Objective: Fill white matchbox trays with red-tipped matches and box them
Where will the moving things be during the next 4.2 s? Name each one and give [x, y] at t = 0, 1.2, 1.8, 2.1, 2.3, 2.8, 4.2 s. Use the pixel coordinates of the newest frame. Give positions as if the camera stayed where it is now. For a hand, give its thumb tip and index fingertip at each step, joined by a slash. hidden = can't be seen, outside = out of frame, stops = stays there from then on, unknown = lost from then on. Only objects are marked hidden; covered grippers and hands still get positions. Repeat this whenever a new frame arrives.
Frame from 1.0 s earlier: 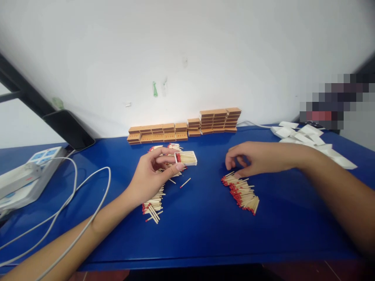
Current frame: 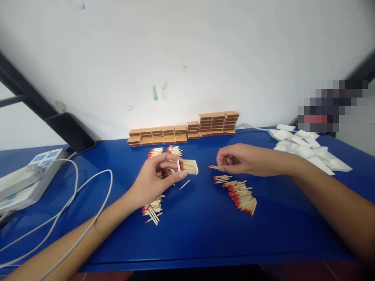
white tray full of matches: [188, 166] [194, 173] [193, 171] [189, 165] [188, 165] [188, 166] [190, 168]
small bunch of red-tipped matches: [216, 167] [196, 173] hidden hidden hidden hidden hidden
left hand: [188, 174]/[181, 163] [196, 183]/[189, 169] [194, 180]/[187, 167] [189, 175]/[182, 162] [189, 174]/[181, 162] [188, 174]/[181, 162] [191, 177]/[182, 165]
right hand: [218, 172]/[224, 172] [201, 174]/[204, 175] [201, 174]/[205, 177] [213, 165]/[217, 167] [224, 173]/[225, 172] [226, 178]/[229, 179] [224, 178]/[229, 178]

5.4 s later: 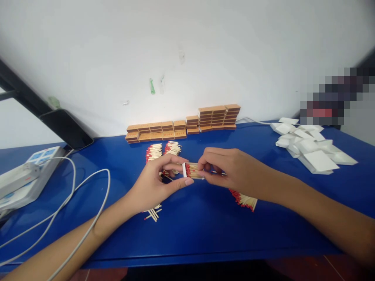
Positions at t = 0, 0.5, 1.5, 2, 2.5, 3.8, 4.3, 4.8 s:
white tray full of matches: [193, 170] [193, 170] [192, 168] [193, 167] [193, 168] [185, 162] [181, 155] [177, 151]
orange matchbox sleeve: [192, 118] [192, 118] [192, 118] [192, 118] [192, 118] [190, 117] [203, 149] [194, 150]
left hand: [195, 181]/[189, 165] [194, 181]/[189, 166] [193, 179]/[187, 163] [192, 178]/[187, 162] [194, 180]/[189, 163] [186, 171]/[180, 159] [180, 161]/[174, 152] [176, 157]/[170, 149]
right hand: [203, 173]/[205, 174] [202, 173]/[204, 175] [198, 169]/[199, 167] [193, 167]/[197, 165] [191, 172]/[196, 167] [190, 116]/[192, 118] [208, 156]/[207, 148] [198, 161]/[196, 149]

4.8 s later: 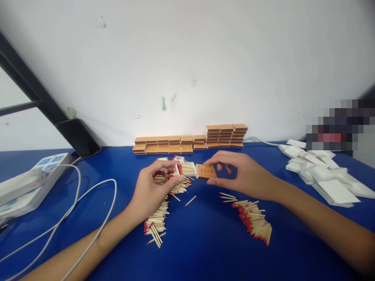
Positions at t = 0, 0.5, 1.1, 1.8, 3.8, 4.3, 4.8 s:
orange matchbox sleeve: [206, 171] [206, 170] [195, 193] [165, 151] [149, 147] hidden hidden
left hand: [186, 176]/[179, 166] [187, 178]/[183, 165] [200, 217]/[191, 192] [162, 158]/[160, 147] [155, 151]/[157, 151] [162, 159]/[163, 159] [164, 161]/[165, 161]
right hand: [208, 181]/[205, 168] [207, 180]/[203, 166] [200, 202]/[189, 179] [206, 173]/[201, 157] [286, 141]/[323, 143] [297, 164]/[311, 159] [295, 153]/[325, 156]

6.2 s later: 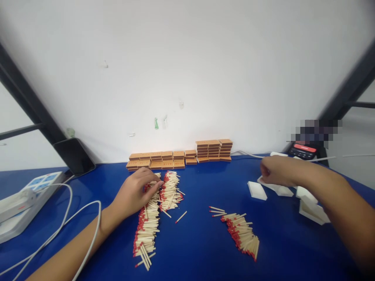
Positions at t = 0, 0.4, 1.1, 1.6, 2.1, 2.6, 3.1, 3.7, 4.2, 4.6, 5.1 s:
white matchbox tray: [257, 190] [259, 189] [232, 183] [205, 193] [191, 204] [181, 192] [174, 182] [167, 172] [170, 176] [173, 178] [176, 181]
left hand: [161, 183]/[163, 183] [162, 184]/[162, 187] [162, 187]/[162, 190] [180, 210]/[183, 185] [184, 215]/[189, 194] [176, 201]/[179, 184] [170, 190]/[171, 176] [164, 180]/[162, 171] [167, 184]/[165, 173] [169, 187]/[169, 176] [173, 191]/[172, 177]
right hand: [262, 180]/[267, 180] [262, 186]/[266, 183] [234, 179]/[238, 177] [210, 185]/[213, 191] [198, 195]/[196, 200] [200, 185]/[200, 188] [197, 198]/[197, 198] [187, 212]/[184, 211] [196, 205]/[200, 209] [224, 206]/[224, 201] [210, 204]/[218, 207]

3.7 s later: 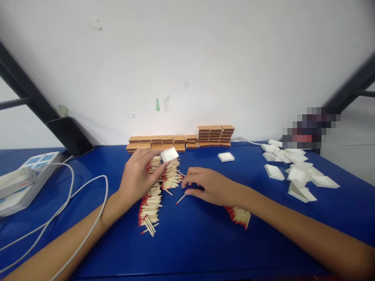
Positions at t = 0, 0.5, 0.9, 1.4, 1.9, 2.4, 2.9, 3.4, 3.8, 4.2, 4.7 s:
white matchbox tray: [169, 155] [173, 159] [175, 161] [179, 164] [181, 169] [190, 180] [189, 177] [185, 174] stops
small bunch of red-tipped matches: [216, 191] [216, 191] [216, 191] [212, 187] [207, 184] [197, 180] hidden hidden hidden hidden hidden
small bunch of red-tipped matches: hidden hidden hidden hidden hidden hidden [226, 193] [225, 192] [217, 187] [211, 184] [210, 180]
left hand: [167, 163]/[165, 154] [170, 166]/[168, 156] [172, 169]/[171, 159] [176, 172]/[175, 160] [178, 177]/[178, 165] [186, 188]/[187, 173] [184, 186]/[186, 171] stops
right hand: [188, 192]/[185, 191] [197, 185]/[201, 189] [223, 187]/[223, 182] [210, 185]/[217, 188] [206, 183]/[212, 186] [201, 179]/[203, 182] [214, 176]/[216, 177] [231, 192]/[228, 189] [226, 190]/[229, 191] [221, 190]/[222, 190] [214, 183]/[218, 184]

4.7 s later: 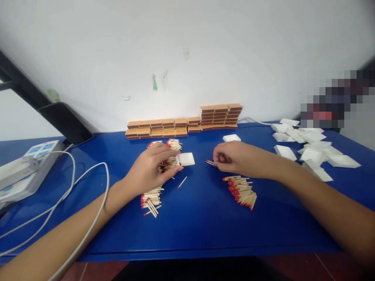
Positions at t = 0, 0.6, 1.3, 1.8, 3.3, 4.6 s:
white matchbox tray: [186, 159] [186, 159] [187, 159] [195, 170] [190, 165] [192, 166]
small bunch of red-tipped matches: [212, 162] [214, 161] [214, 161] [197, 166] [191, 169] [194, 169]
small bunch of red-tipped matches: hidden hidden [230, 179] hidden [222, 167] [224, 172]
left hand: [182, 167]/[184, 153] [182, 167]/[184, 153] [183, 169]/[184, 155] [192, 180]/[194, 165] [186, 174]/[188, 160] [188, 175]/[191, 161]
right hand: [217, 165]/[221, 166] [216, 161]/[222, 163] [216, 163]/[223, 166] [203, 165]/[204, 168] [224, 171]/[230, 171] [227, 174]/[229, 173]

